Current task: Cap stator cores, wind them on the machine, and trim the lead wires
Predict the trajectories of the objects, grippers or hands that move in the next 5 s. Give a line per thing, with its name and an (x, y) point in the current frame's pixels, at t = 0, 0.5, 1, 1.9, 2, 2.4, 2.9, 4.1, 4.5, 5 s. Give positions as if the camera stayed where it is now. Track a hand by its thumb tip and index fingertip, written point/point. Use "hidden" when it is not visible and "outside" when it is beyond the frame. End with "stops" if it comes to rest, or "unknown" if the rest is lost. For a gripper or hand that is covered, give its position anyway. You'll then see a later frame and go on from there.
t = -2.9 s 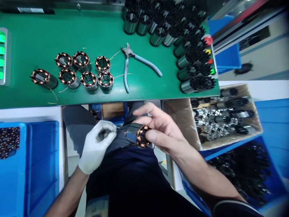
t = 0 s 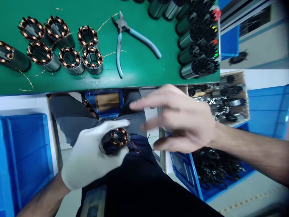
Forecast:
blue-handled wire cutters: (129, 37) (129, 37) (129, 37) (129, 37) (129, 37) (138, 49) (114, 135) (116, 119) (118, 124) (114, 123)
copper-wound stator: (115, 140) (119, 139) (120, 140) (96, 137) (97, 136) (78, 145) (84, 138) (93, 120) (101, 120) (100, 120)
left hand: (121, 140)/(130, 126) (124, 141)/(126, 124) (126, 139)/(132, 129) (104, 135)/(102, 137) (102, 133)/(102, 137) (92, 138)/(81, 142) (97, 136)/(87, 137) (97, 118)/(94, 121) (108, 121)/(102, 121) (102, 122)/(99, 120)
right hand: (142, 142)/(139, 129) (128, 148)/(146, 150) (134, 146)/(148, 148) (134, 95)/(141, 81) (120, 80)/(136, 44) (139, 70)/(142, 52) (120, 143)/(100, 126) (121, 123)/(110, 109) (119, 125)/(108, 111) (115, 127)/(105, 114)

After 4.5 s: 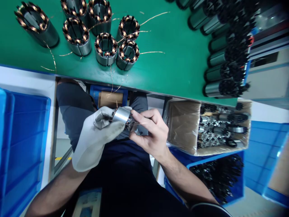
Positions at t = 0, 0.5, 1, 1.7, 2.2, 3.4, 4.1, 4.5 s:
blue-handled wire cutters: (135, 125) (129, 123) (103, 126) (112, 127) (103, 130) (133, 140) (124, 128) (127, 129)
copper-wound stator: (121, 118) (117, 117) (27, 153) outside hidden hidden hidden hidden
copper-wound stator: (37, 25) (37, 25) (37, 25) (37, 25) (35, 37) (103, 135) (109, 120) (114, 121)
left hand: (130, 121)/(120, 119) (120, 120)/(114, 117) (33, 153)/(35, 149) outside (43, 56)/(30, 35) (118, 131)/(112, 132) (112, 119)/(105, 118) (118, 121)/(112, 122)
right hand: (130, 126)/(128, 110) (125, 127)/(122, 112) (104, 130)/(98, 118) (109, 133)/(110, 123) (100, 135)/(97, 122) (130, 143)/(117, 127) (123, 132)/(117, 116) (123, 129)/(125, 114)

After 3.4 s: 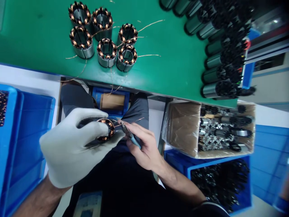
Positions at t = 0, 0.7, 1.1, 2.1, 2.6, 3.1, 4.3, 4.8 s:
blue-handled wire cutters: (131, 136) (124, 125) (126, 126) (120, 115) (118, 121) (111, 122) (127, 138) (121, 120)
copper-wound stator: (103, 130) (109, 117) (114, 117) outside (8, 136) hidden hidden hidden
copper-wound stator: (82, 42) (82, 42) (82, 42) (82, 42) (82, 42) (80, 50) (98, 134) (92, 117)
left hand: (117, 127)/(112, 128) (112, 116)/(106, 116) (118, 118)/(112, 120) outside (14, 137)/(10, 135) (72, 68)/(58, 50) (112, 131)/(105, 136) (98, 118)/(93, 119)
right hand: (130, 141)/(116, 123) (123, 130)/(117, 113) (123, 128)/(125, 111) (114, 118)/(115, 110) (113, 125)/(115, 117) (109, 129)/(106, 124) (127, 143)/(111, 123) (121, 129)/(111, 112)

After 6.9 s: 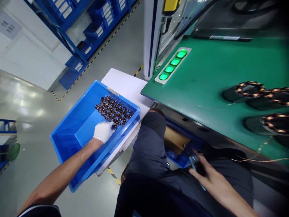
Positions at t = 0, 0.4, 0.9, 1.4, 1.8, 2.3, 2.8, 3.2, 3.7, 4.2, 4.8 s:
blue-handled wire cutters: (193, 162) (194, 155) (230, 188) outside outside (230, 182) (250, 199) (257, 205) (260, 206) (212, 174) (188, 166)
copper-wound stator: (244, 92) (244, 92) (240, 84) (221, 177) (225, 185) (193, 154) (235, 175) (241, 180) (243, 180) (130, 132) (119, 133)
left hand: (115, 127)/(113, 125) (181, 112)/(184, 104) (257, 95)/(250, 90) (242, 190)/(242, 186) (250, 195)/(242, 191) (208, 163)/(203, 161) (250, 182)/(230, 177) (257, 183)/(237, 183) (252, 181)/(238, 183) (136, 139)/(130, 131) (118, 137)/(118, 136)
right hand: (188, 165)/(187, 152) (189, 161)/(186, 154) (224, 193)/(218, 182) outside/(257, 195) outside/(253, 195) (226, 194)/(214, 164) (231, 197)/(264, 184) (230, 198)/(279, 193) (237, 199)/(263, 185) (207, 178)/(201, 162) (184, 171)/(179, 160)

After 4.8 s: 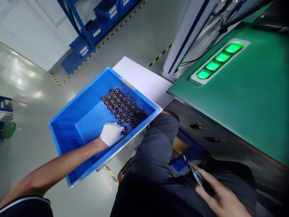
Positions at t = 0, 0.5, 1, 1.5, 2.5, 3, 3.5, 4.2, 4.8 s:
blue-handled wire cutters: (198, 177) (194, 177) (226, 205) outside outside outside (242, 198) (203, 174) (216, 178)
copper-wound stator: outside outside outside outside (253, 187) outside (209, 159) (119, 136) hidden
left hand: (122, 133)/(122, 132) (135, 118)/(134, 111) outside outside (271, 203)/(262, 196) outside (228, 162)/(207, 156) (117, 139)/(119, 138) (138, 120)/(137, 113)
right hand: (194, 182)/(187, 168) (193, 187)/(183, 164) (225, 216)/(215, 183) outside outside/(264, 194) outside (228, 198)/(222, 172) (194, 172)/(192, 167) (213, 169)/(199, 159)

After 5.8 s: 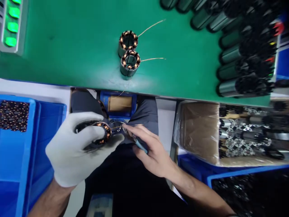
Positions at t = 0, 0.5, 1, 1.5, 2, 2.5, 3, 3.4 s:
blue-handled wire cutters: (136, 141) (128, 138) (128, 133) (120, 131) (125, 125) (125, 124) (116, 125) (112, 126)
copper-wound stator: (99, 134) (101, 135) (96, 130) (103, 121) (101, 119) outside (43, 147) hidden
left hand: (115, 131)/(103, 133) (112, 131)/(105, 132) (108, 128)/(100, 132) (109, 121)/(105, 122) (105, 113)/(104, 118) (12, 158)/outside (49, 145)/(46, 142) (2, 143)/outside
right hand: (136, 147)/(121, 126) (130, 145)/(114, 125) (130, 139)/(113, 121) (122, 137)/(113, 118) (122, 131)/(116, 115) (123, 129)/(122, 121) (114, 131)/(113, 124) (112, 132)/(107, 123)

